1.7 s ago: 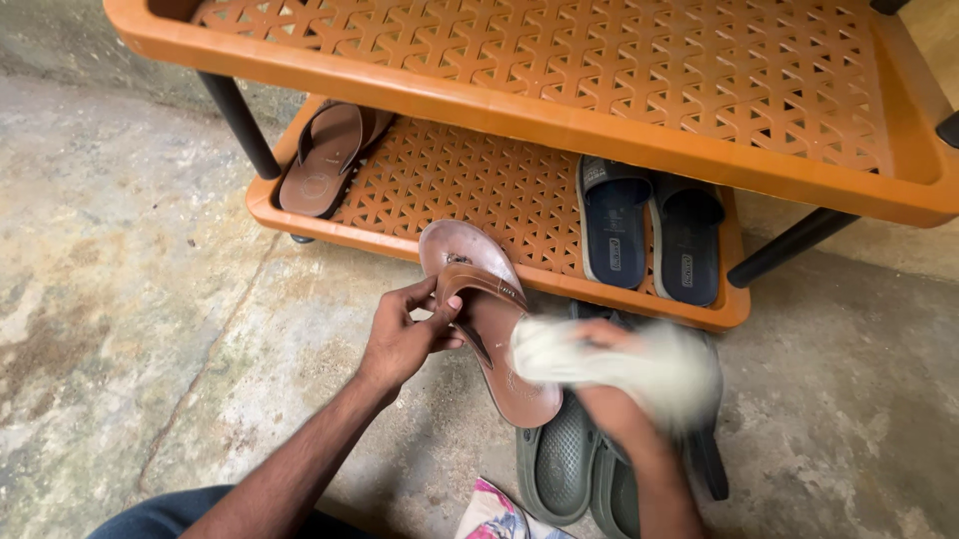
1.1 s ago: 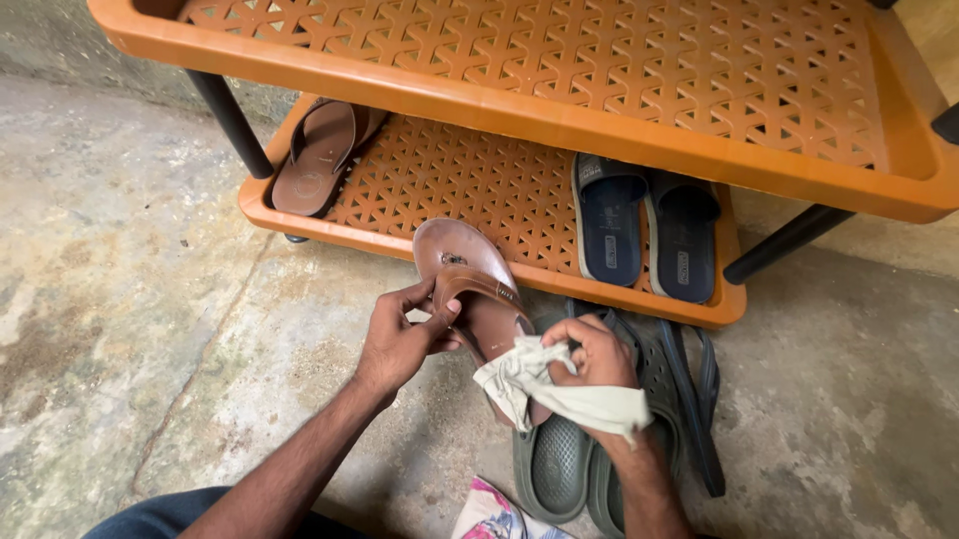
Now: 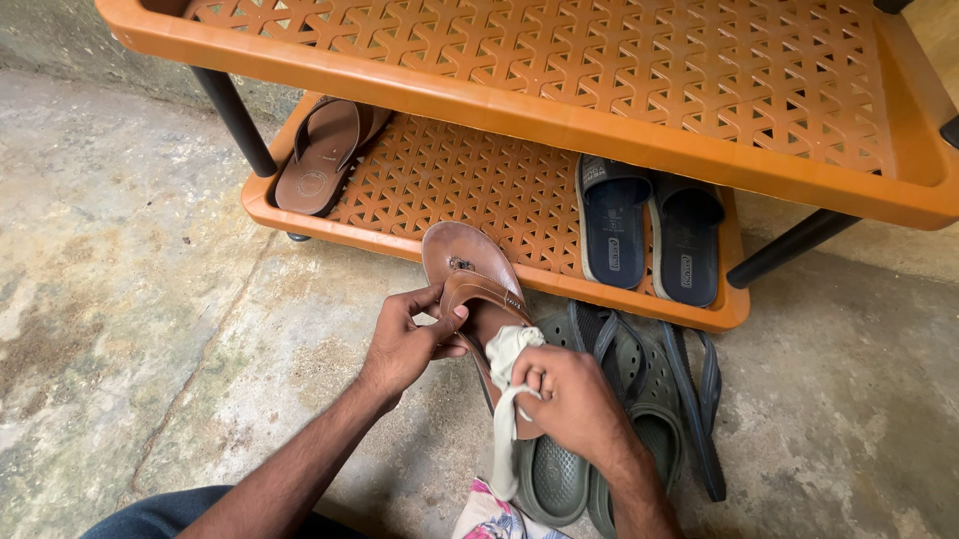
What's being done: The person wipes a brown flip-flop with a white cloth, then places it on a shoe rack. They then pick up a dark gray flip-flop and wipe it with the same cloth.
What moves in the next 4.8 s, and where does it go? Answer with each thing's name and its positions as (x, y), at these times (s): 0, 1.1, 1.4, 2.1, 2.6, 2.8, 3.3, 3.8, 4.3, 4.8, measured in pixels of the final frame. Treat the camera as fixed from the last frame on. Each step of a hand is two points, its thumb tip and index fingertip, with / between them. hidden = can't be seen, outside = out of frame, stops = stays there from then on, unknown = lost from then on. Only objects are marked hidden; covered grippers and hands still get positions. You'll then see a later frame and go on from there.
white cloth: (511, 374) (523, 347) (541, 363) (514, 360) (491, 377) (525, 371) (510, 379) (491, 389) (512, 387) (519, 403)
right hand: (524, 395)/(521, 382) (515, 354)/(539, 317) (553, 334)/(560, 320) (493, 398)/(483, 362) (486, 395)/(498, 371) (532, 381)/(532, 353) (528, 391)/(506, 377) (495, 410)/(492, 391) (523, 398)/(494, 382) (523, 398)/(503, 380)

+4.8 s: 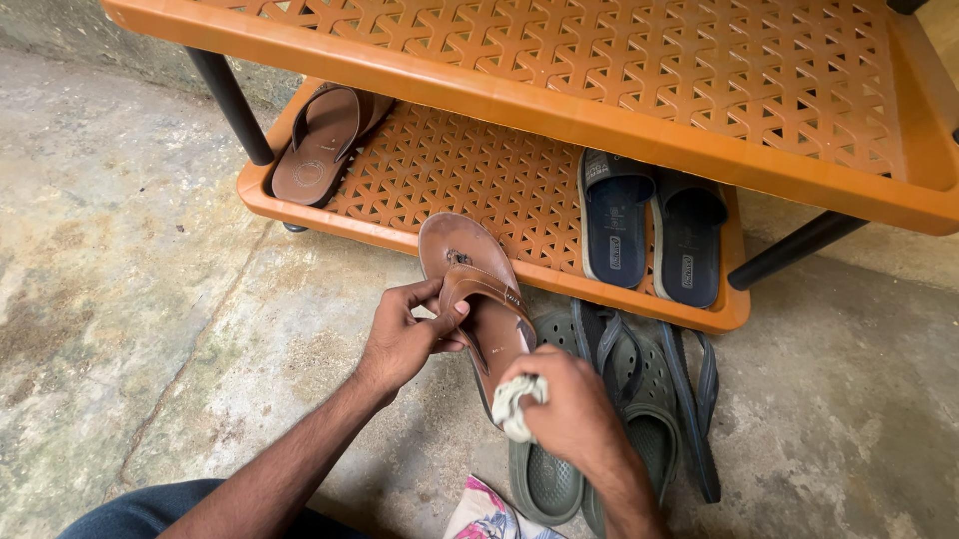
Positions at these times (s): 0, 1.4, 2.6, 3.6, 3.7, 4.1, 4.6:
white cloth: (517, 401) (501, 444) (542, 351) (541, 359) (555, 360) (558, 381) (516, 375)
right hand: (521, 396)/(502, 378) (508, 446)/(500, 437) (545, 380)/(540, 347) (539, 372)/(539, 338) (553, 375)/(551, 342) (552, 394)/(553, 345) (529, 389)/(508, 379)

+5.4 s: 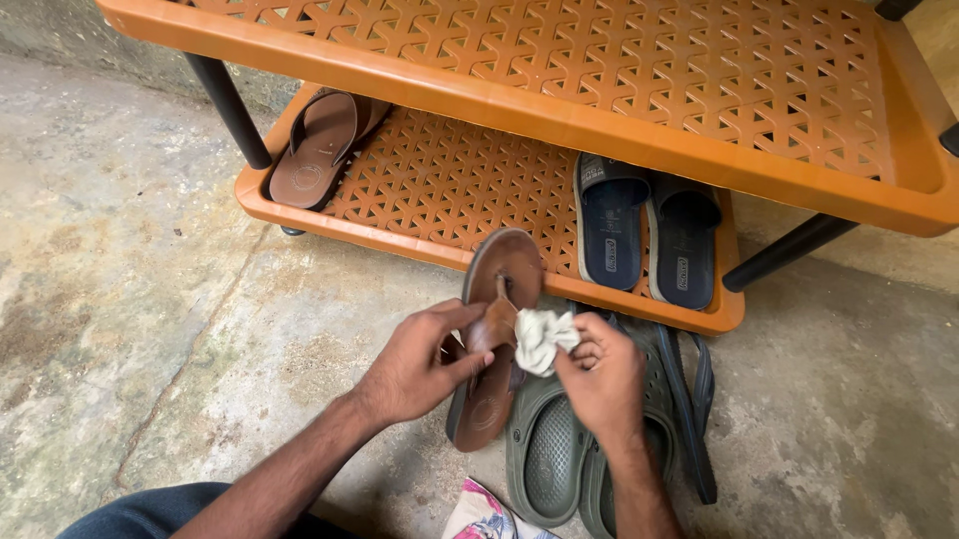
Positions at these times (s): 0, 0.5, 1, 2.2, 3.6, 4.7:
brown flip-flop: (491, 338) (437, 265) (402, 177) (394, 166) stops
white cloth: (544, 338) (537, 331) (498, 346) (536, 335) (511, 374) (510, 390)
dark gray flip-flop: (598, 357) (598, 357) (598, 357) hidden (503, 390) (462, 411)
dark gray flip-flop: (689, 409) (689, 409) (689, 409) (689, 409) (689, 409) (533, 423)
left hand: (487, 360)/(488, 312) (394, 239)/(399, 199) (412, 254)/(403, 207) (390, 229)/(389, 196) (487, 386)/(482, 347) (446, 426)/(425, 407)
right hand: (554, 348)/(556, 328) (548, 342)/(547, 325) (506, 358)/(506, 347) (541, 354)/(542, 324) (517, 379)/(513, 362) (516, 387)/(519, 374)

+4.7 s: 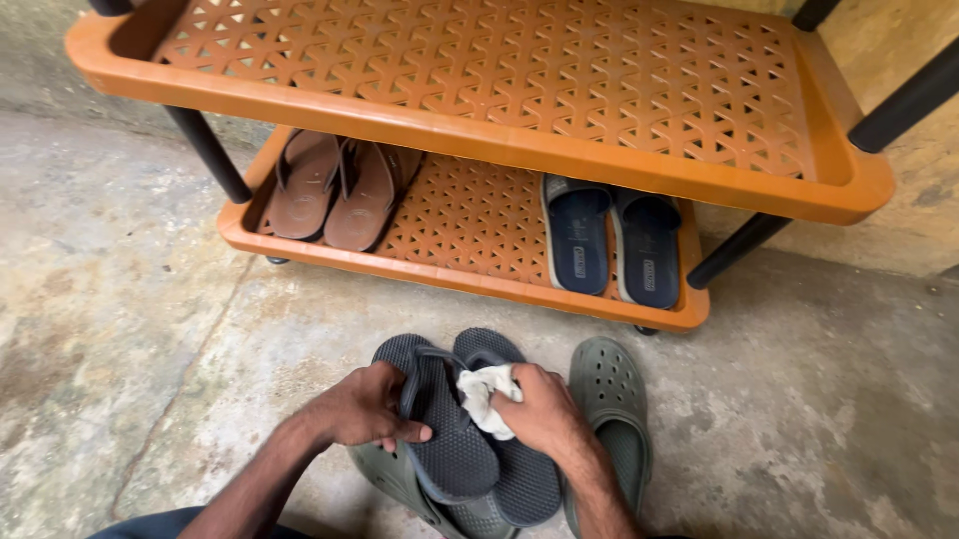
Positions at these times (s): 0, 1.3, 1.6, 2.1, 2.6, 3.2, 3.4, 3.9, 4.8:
white cloth: (489, 397) (488, 361) (461, 420) (456, 391) (468, 400) (462, 418) (436, 390) (434, 389) (445, 374)
dark gray flip-flop: (436, 418) (435, 347) (432, 355) (435, 359) (438, 361) (438, 354) (424, 347) (409, 342) (425, 351)
left hand: (427, 436)/(408, 419) (431, 330)/(450, 317) (423, 345)/(429, 316) (428, 347)/(428, 314) (432, 353)/(434, 318) (425, 343)/(434, 308) (413, 335)/(420, 297) (401, 328)/(407, 288) (414, 337)/(421, 297)
right hand: (494, 394)/(497, 381) (516, 377)/(493, 359) (472, 427)/(460, 420) (453, 410)/(468, 404) (475, 403)/(476, 378) (476, 422)/(465, 405) (453, 405)/(437, 375) (453, 398)/(436, 367) (458, 389)/(454, 359)

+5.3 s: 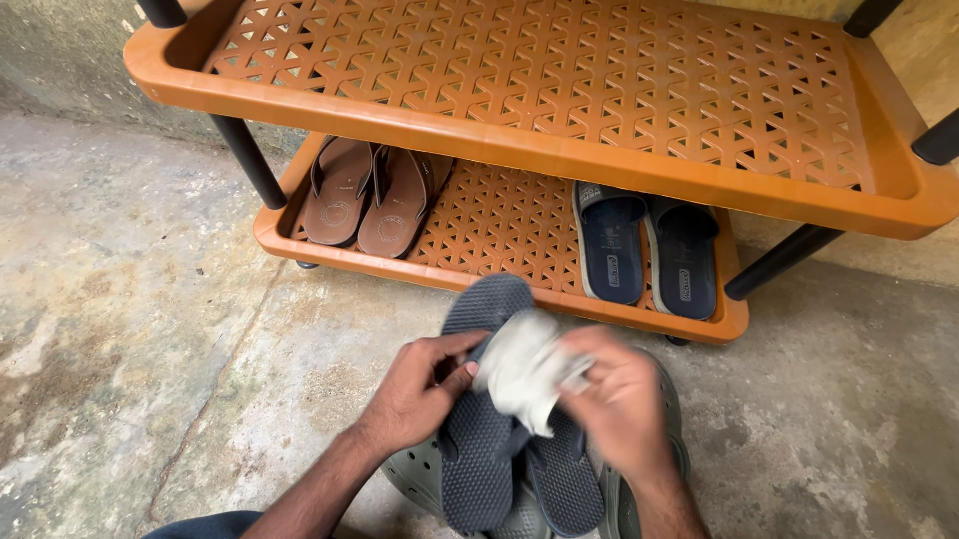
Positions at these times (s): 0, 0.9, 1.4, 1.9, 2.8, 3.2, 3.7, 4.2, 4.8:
white cloth: (527, 368) (557, 333) (541, 374) (586, 358) (481, 389) (491, 432) (501, 457) (498, 410) (504, 420)
dark gray flip-flop: (481, 404) (485, 417) (491, 420) (513, 438) (470, 427) (480, 438) (482, 438) (477, 447) (470, 448)
left hand: (477, 370)/(491, 335) (497, 384)/(511, 358) (499, 408)/(521, 368) (528, 433)/(553, 407) (468, 374)/(471, 348) (474, 384)/(479, 365) (464, 388)/(481, 361) (453, 383)/(486, 362) (470, 377)/(454, 376)
right hand: (552, 384)/(549, 352) (582, 358)/(581, 325) (558, 374)/(546, 340) (601, 355)/(584, 329) (475, 439)/(467, 434) (487, 458)/(475, 428) (508, 477)/(495, 460) (520, 407)/(510, 400) (502, 434)/(485, 391)

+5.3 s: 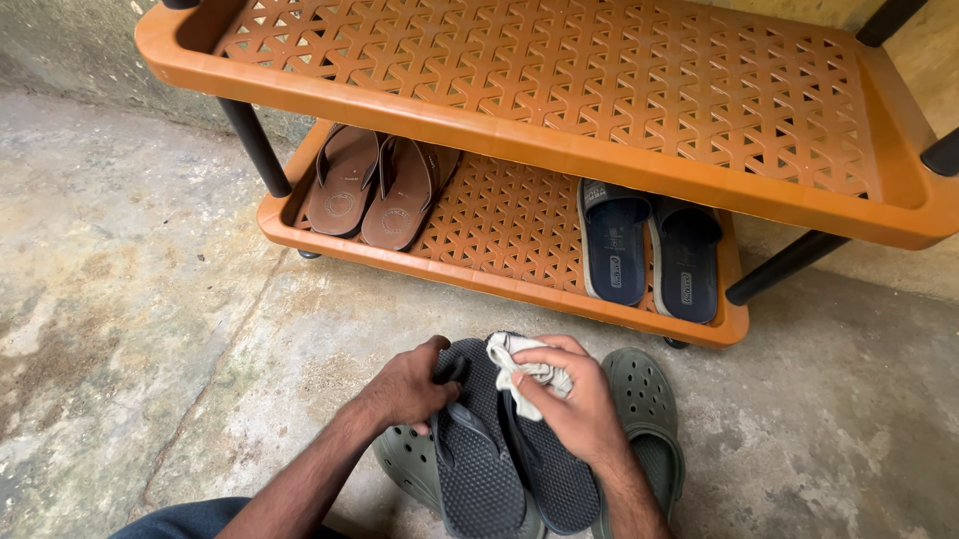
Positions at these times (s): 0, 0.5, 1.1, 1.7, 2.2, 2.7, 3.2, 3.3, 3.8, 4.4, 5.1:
white cloth: (527, 371) (518, 446) (462, 440) (508, 421) (500, 389) (491, 415) (520, 370) (503, 382) (504, 406) (517, 425) (531, 354)
dark gray flip-flop: (474, 439) (476, 435) (445, 389) (457, 330) (452, 329) (482, 339) (489, 345) (487, 345) (487, 344) (504, 340) (519, 357)
left hand: (459, 391)/(444, 355) (453, 387)/(448, 350) (439, 348)/(406, 290) (465, 354)/(442, 304) (450, 321)/(441, 288) (474, 355)/(471, 301) (478, 356)/(478, 302) (478, 355)/(480, 302) (477, 360)/(481, 303) (471, 350)/(487, 309) (485, 340)/(479, 319)
right hand: (521, 386)/(516, 366) (521, 466)/(510, 452) (463, 457)/(456, 430) (507, 435)/(496, 411) (517, 378)/(515, 359) (500, 425)/(494, 411) (539, 374)/(529, 359) (509, 384)/(495, 368) (501, 403)/(493, 384) (493, 397)/(494, 390) (536, 371)/(563, 301)

